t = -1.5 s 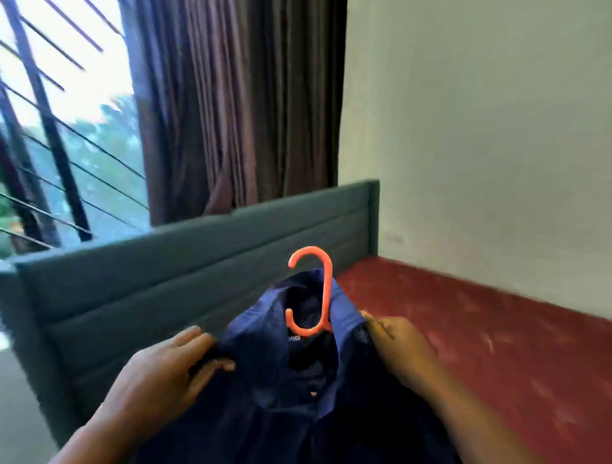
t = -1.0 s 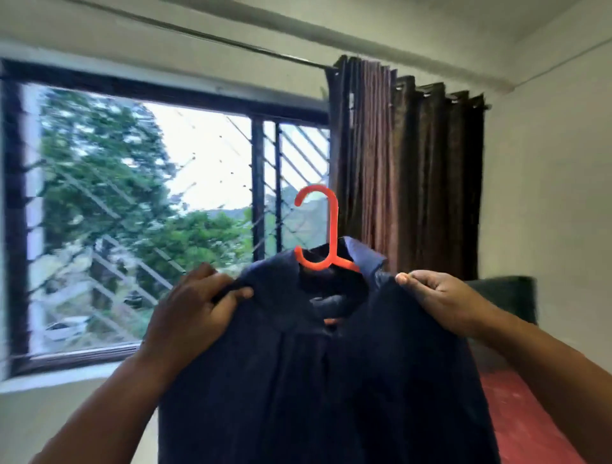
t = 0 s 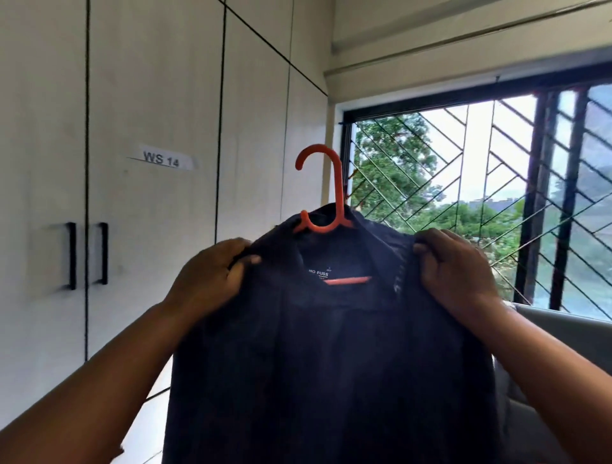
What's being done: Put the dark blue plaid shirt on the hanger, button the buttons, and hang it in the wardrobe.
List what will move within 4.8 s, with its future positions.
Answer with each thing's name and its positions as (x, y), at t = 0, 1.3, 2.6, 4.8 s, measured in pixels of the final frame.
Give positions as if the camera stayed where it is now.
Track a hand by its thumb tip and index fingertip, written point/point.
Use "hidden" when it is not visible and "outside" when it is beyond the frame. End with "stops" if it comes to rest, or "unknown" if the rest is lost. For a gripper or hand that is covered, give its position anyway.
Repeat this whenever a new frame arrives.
dark blue plaid shirt: (330, 359) outside hidden hidden
orange plastic hanger: (335, 222) outside hidden hidden
right hand: (418, 245)/(410, 244) outside unknown

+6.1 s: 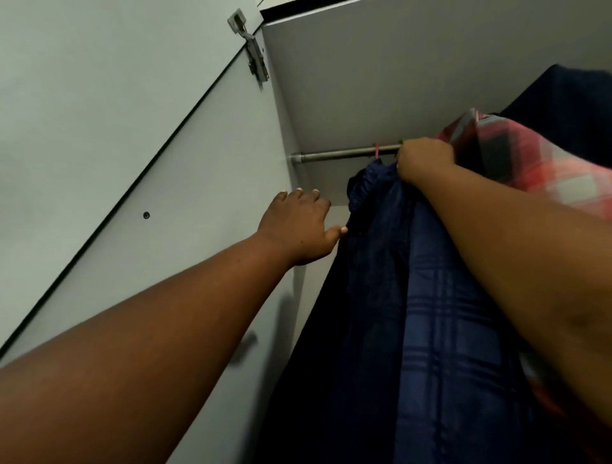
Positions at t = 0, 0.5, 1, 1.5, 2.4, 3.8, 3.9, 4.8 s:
dark blue plaid shirt: (402, 330) (401, 425) hidden hidden hidden hidden hidden hidden
left hand: (343, 226)/(326, 199) (352, 252)/(330, 218) (394, 371)/(358, 297) unknown
right hand: (410, 159)/(412, 157) (374, 216)/(417, 157) (379, 344)/(424, 254) unknown

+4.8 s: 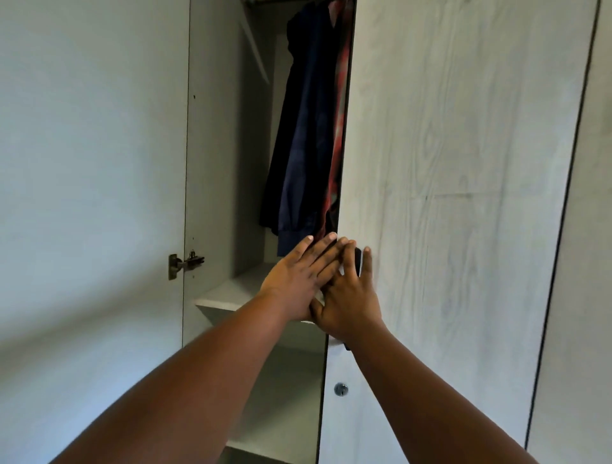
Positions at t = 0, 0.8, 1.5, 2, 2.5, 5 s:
light wood wardrobe door with lock: (449, 230) (311, 376) stops
light wood wardrobe door without lock: (91, 220) (91, 220) (91, 220) (78, 231) (105, 242) hidden
left hand: (330, 298)/(346, 246) (254, 313)/(227, 270) outside outside outside unknown
right hand: (306, 293)/(323, 256) (255, 293)/(293, 260) outside outside outside unknown

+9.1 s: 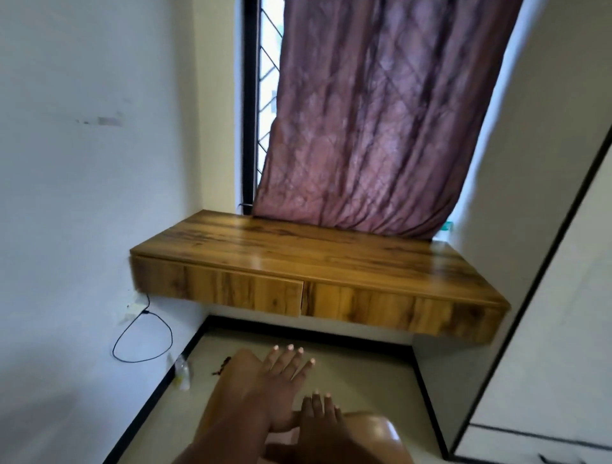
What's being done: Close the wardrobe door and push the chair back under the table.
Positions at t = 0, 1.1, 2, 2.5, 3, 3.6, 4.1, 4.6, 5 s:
brown leather chair: (296, 430) outside outside (380, 461) (400, 420) (402, 403) hidden hidden hidden
left hand: (303, 398)/(311, 353) (208, 456)/(253, 444) unknown

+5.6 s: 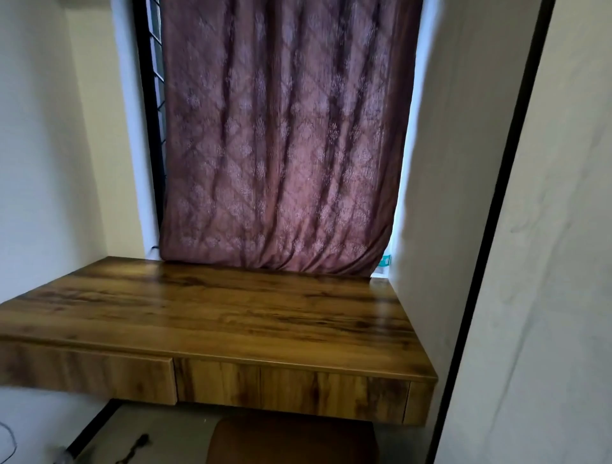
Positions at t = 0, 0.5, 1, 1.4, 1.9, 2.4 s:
brown leather chair: hidden hidden (305, 442) (299, 426) (294, 409) (287, 404)

